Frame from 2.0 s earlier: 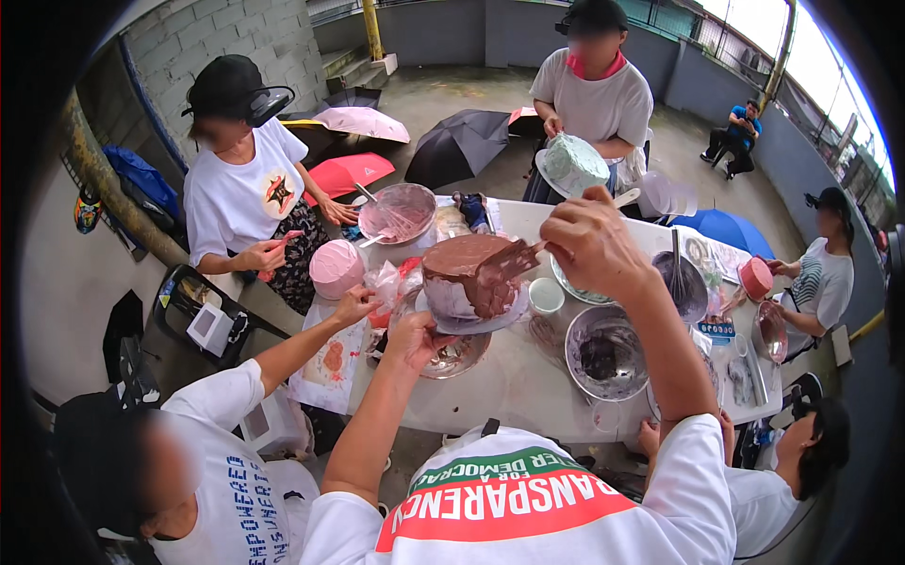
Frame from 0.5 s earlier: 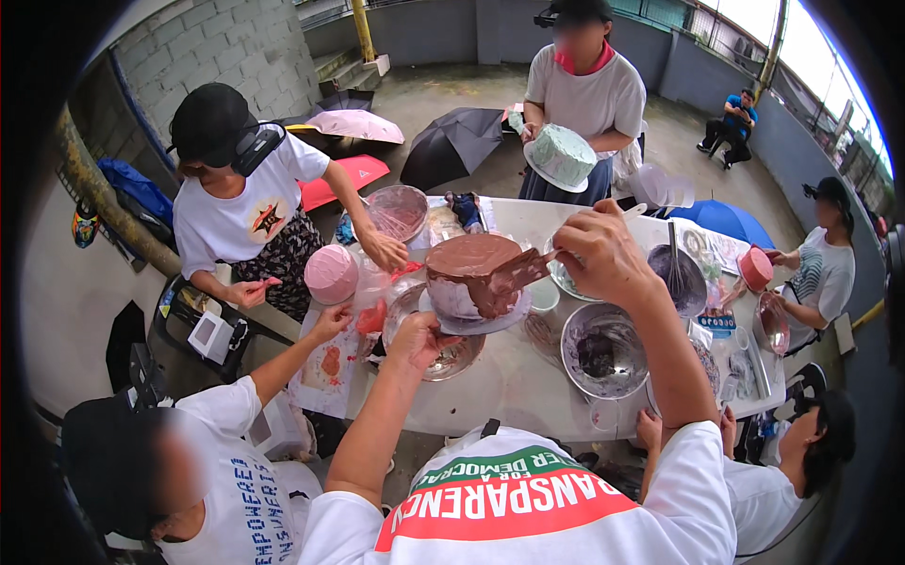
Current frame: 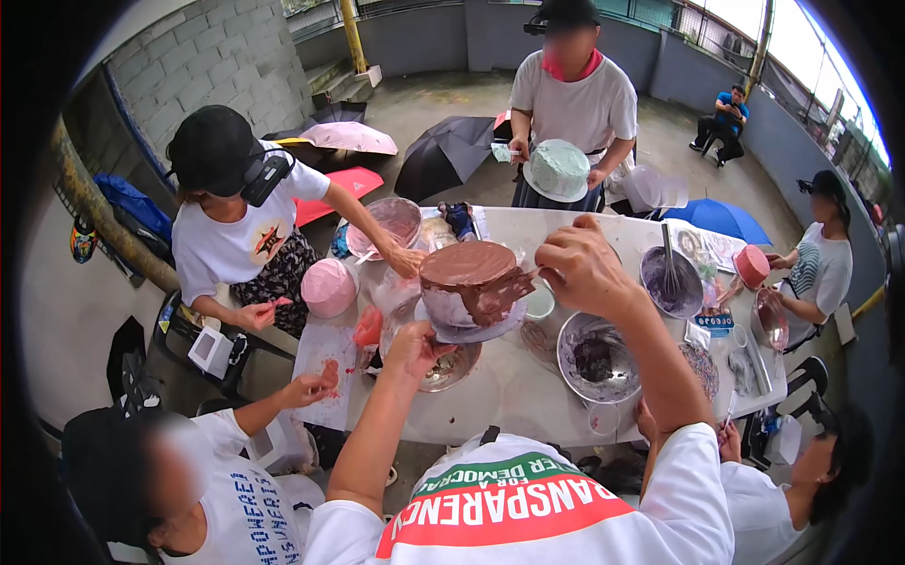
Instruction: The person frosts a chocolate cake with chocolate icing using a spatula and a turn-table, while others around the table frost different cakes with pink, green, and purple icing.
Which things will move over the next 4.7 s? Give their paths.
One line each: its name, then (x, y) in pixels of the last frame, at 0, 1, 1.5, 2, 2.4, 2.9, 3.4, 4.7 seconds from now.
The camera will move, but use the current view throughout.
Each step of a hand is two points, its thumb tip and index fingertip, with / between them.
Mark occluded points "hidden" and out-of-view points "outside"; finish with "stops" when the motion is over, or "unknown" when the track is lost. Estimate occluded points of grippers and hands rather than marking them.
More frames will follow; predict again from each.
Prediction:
chocolate-covered spatula: (523, 281) (532, 259) (543, 253) (531, 276) (539, 277) (556, 266) (532, 268) (556, 272)
left hand: (434, 325)/(444, 314) (433, 323)/(440, 308) (426, 323)/(436, 308) (424, 320)/(431, 301) (423, 322)/(423, 299) (423, 324)/(421, 295) (424, 322)/(427, 296) (420, 322)/(415, 295)
right hand: (551, 268)/(556, 264) (562, 254)/(569, 251) (572, 254)/(578, 248) (562, 268)/(568, 263) (571, 269)/(578, 264) (583, 263)/(588, 254) (558, 265)/(565, 257) (579, 277)/(586, 271)

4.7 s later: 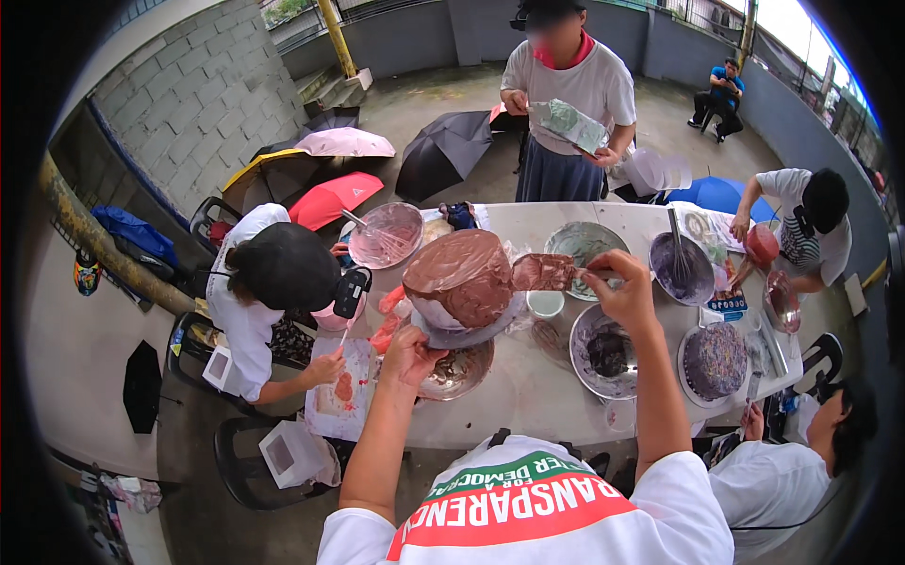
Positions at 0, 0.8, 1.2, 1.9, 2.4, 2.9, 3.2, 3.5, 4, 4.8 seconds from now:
chocolate-frosted cake on a round board: (461, 285) (458, 284) (459, 280) (443, 284) (440, 302) (431, 309) (424, 315) (422, 316) (422, 319) (415, 327)
chocolate-covered spatula: (561, 273) (553, 278) (529, 279) (546, 261) (542, 315) (520, 320) (501, 325) (499, 331) (510, 342) (500, 322)
left hand: (426, 333)/(419, 306) (420, 331)/(417, 303) (414, 329)/(416, 313) (403, 328)/(405, 307) (417, 351)/(417, 334) (410, 358)/(416, 346) (413, 369)/(417, 357) (415, 372)/(419, 358) (412, 376)/(417, 362) (411, 383)/(413, 367)
right hand: (586, 277)/(592, 270) (576, 280)/(583, 270) (560, 266)/(564, 258) (580, 253)/(578, 245) (558, 332)/(556, 324) (534, 345)/(531, 343) (516, 344)/(515, 338) (516, 348)/(519, 343) (537, 352)/(536, 346) (511, 333)/(512, 337)

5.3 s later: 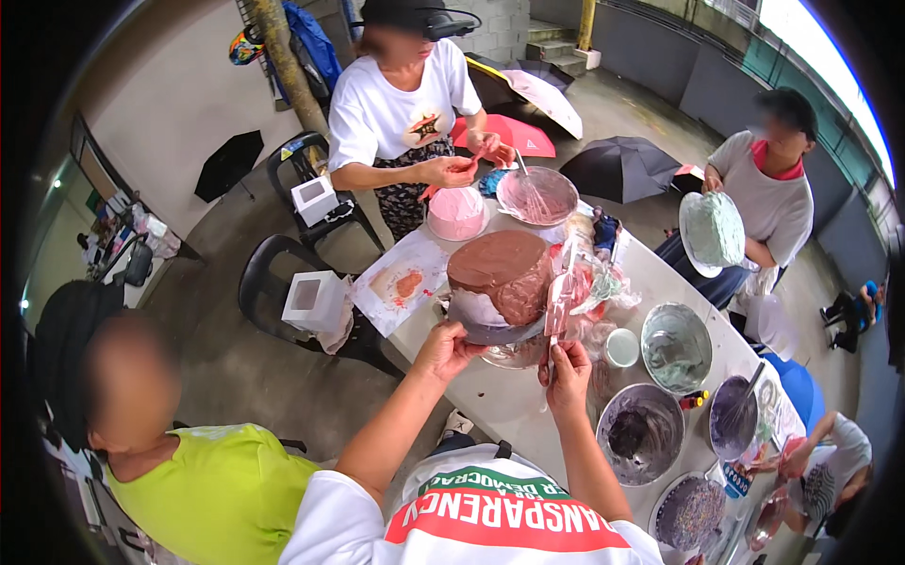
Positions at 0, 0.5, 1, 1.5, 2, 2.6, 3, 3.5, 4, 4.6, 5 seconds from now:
chocolate-frosted cake on a round board: (501, 284) (494, 278) (485, 278) (496, 284) (509, 293) (524, 285) (518, 276) (515, 271) (509, 262) (516, 263) (498, 264)
chocolate-covered spatula: (554, 322) (551, 350) (588, 328) (577, 315) (569, 340) (569, 329) (553, 319) (553, 308) (509, 321) (585, 323) (575, 315)
left hand: (464, 327)/(475, 316) (458, 321)/(472, 313) (453, 320)/(462, 306) (463, 325)/(473, 312) (489, 336)/(492, 321) (512, 334)/(507, 312) (518, 329)/(514, 311) (502, 320)/(504, 306) (497, 310)/(499, 300) (471, 293)/(485, 288) (442, 290)/(462, 275)
right hand: (559, 345)/(557, 350) (555, 366)/(555, 371) (597, 352)/(597, 344) (596, 336)/(595, 326) (589, 361)/(590, 359) (564, 357)/(567, 352) (543, 342)/(552, 339) (545, 326)/(551, 330) (504, 342)/(512, 344) (574, 364)/(584, 351) (596, 358)/(596, 338)

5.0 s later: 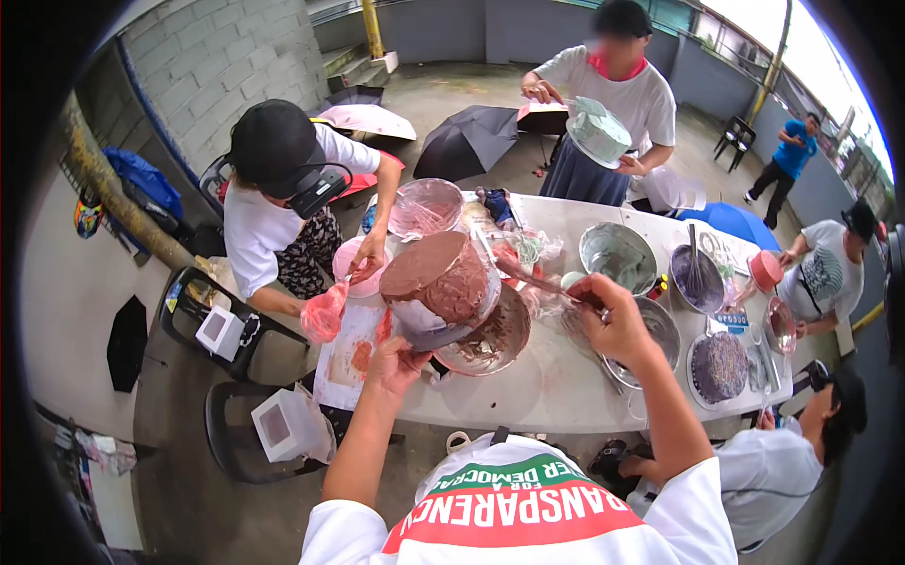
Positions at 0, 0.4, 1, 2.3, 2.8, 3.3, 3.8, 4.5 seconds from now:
chocolate-frosted cake on a round board: (440, 288) (426, 293) (427, 305) (392, 413) (386, 411) (367, 402) (357, 390) (362, 379)
chocolate-covered spatula: (546, 287) (533, 282) (518, 261) (525, 330) (512, 344) (525, 339) (534, 336) (522, 333)
steel bowl of chocolate icing: (481, 328) (481, 328) (481, 328) (481, 328) (481, 328) (496, 329) (508, 334) (506, 334)
left hand: (407, 341)/(413, 317) (393, 347)/(398, 328) (396, 363)/(398, 331) (411, 457)/(401, 446) (399, 457)/(395, 444) (384, 448)/(381, 435) (381, 428)/(373, 418) (378, 422)/(375, 421)
right hand: (585, 309)/(576, 293) (573, 272)/(565, 267) (546, 243)/(541, 241) (539, 345)/(543, 344) (535, 358)/(531, 354) (517, 345)/(517, 345) (536, 338)/(537, 339) (537, 335)/(538, 337)

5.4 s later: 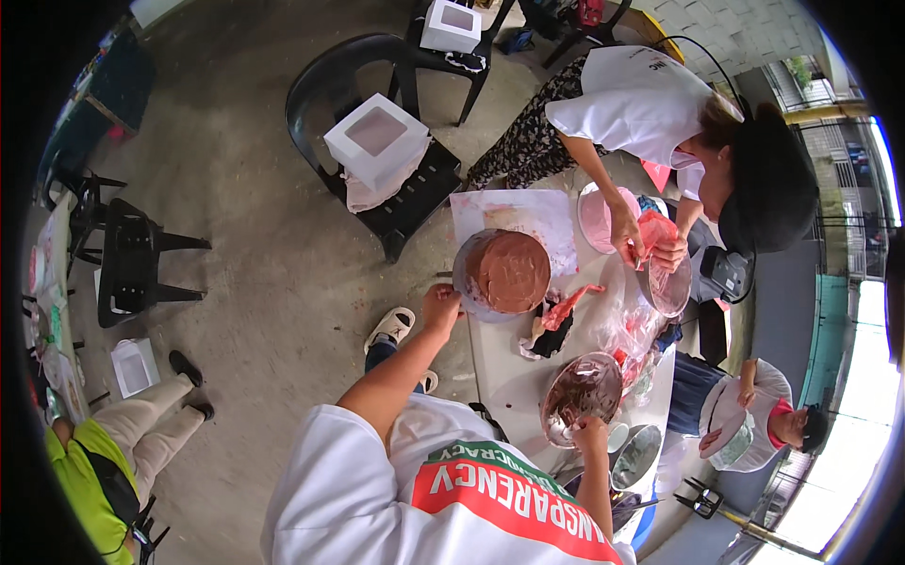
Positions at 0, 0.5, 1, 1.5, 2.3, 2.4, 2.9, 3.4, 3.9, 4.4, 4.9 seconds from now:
chocolate-frosted cake on a round board: (503, 274) (510, 269) (510, 269) (510, 269) (510, 269) (510, 269) (503, 269) (508, 264) (588, 334) (656, 417) (680, 414)
chocolate-covered spatula: (575, 421) (581, 421) (569, 415) (557, 409) (583, 418) (582, 418) (568, 428) (567, 429) (589, 444) (621, 477) (641, 494)
left hand: (460, 296)/(457, 292) (458, 285)/(453, 281) (539, 373)/(547, 355) (553, 396)/(567, 372) (471, 347)/(473, 336) (443, 306)/(443, 299) (446, 269)/(445, 257) (447, 258)/(462, 243) (508, 296)/(529, 290) (603, 385)/(619, 380) (649, 376)/(654, 377)
right hand: (580, 430)/(580, 426) (585, 431)/(586, 429) (577, 423)/(578, 424) (561, 416)/(561, 415) (577, 437)/(577, 431) (574, 440)/(574, 434) (554, 445)/(556, 440) (549, 443)/(551, 440) (571, 459)/(573, 455) (606, 490)/(607, 486) (622, 510)/(624, 508)

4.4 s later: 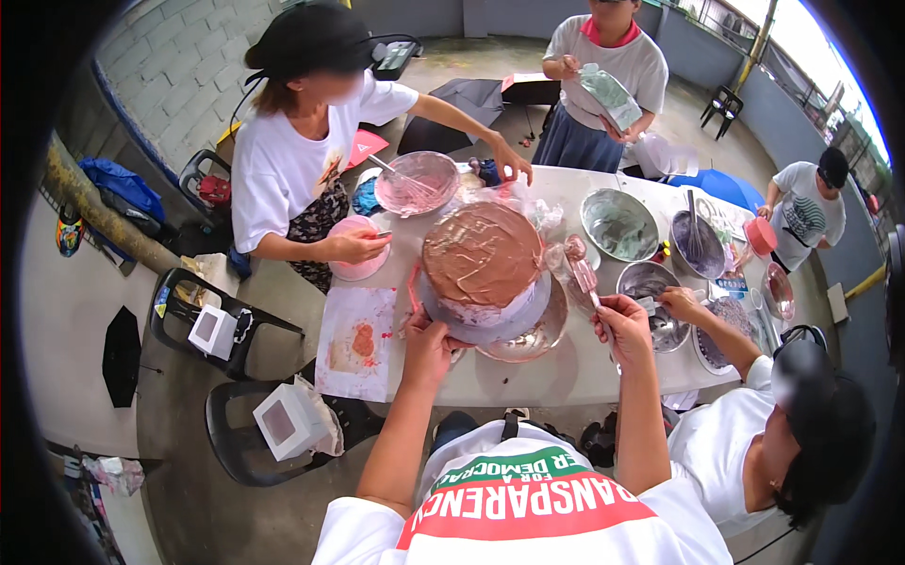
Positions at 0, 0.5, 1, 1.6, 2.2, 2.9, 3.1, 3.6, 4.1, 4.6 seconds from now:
chocolate-frosted cake on a round board: (482, 270) (499, 224) (488, 210) (477, 213) (476, 213) (478, 204) stops
chocolate-covered spatula: (590, 285) (613, 266) (542, 228) (534, 223) (572, 207) (572, 213) (551, 215) (550, 209) (590, 211) (575, 220)
left hand: (446, 323)/(452, 299) (450, 265)/(459, 252) (440, 238)/(456, 240) (427, 243)/(432, 238) (423, 245)/(423, 240) (420, 238)/(419, 233) stops
right hand: (601, 307)/(598, 303) (626, 295)/(625, 290) (584, 256)/(579, 245) (588, 236)/(578, 223) (620, 224)/(610, 206) (619, 225)/(610, 212) (607, 220)/(599, 209) (605, 220)/(598, 206) (628, 227)/(626, 211) (619, 232)/(615, 218)

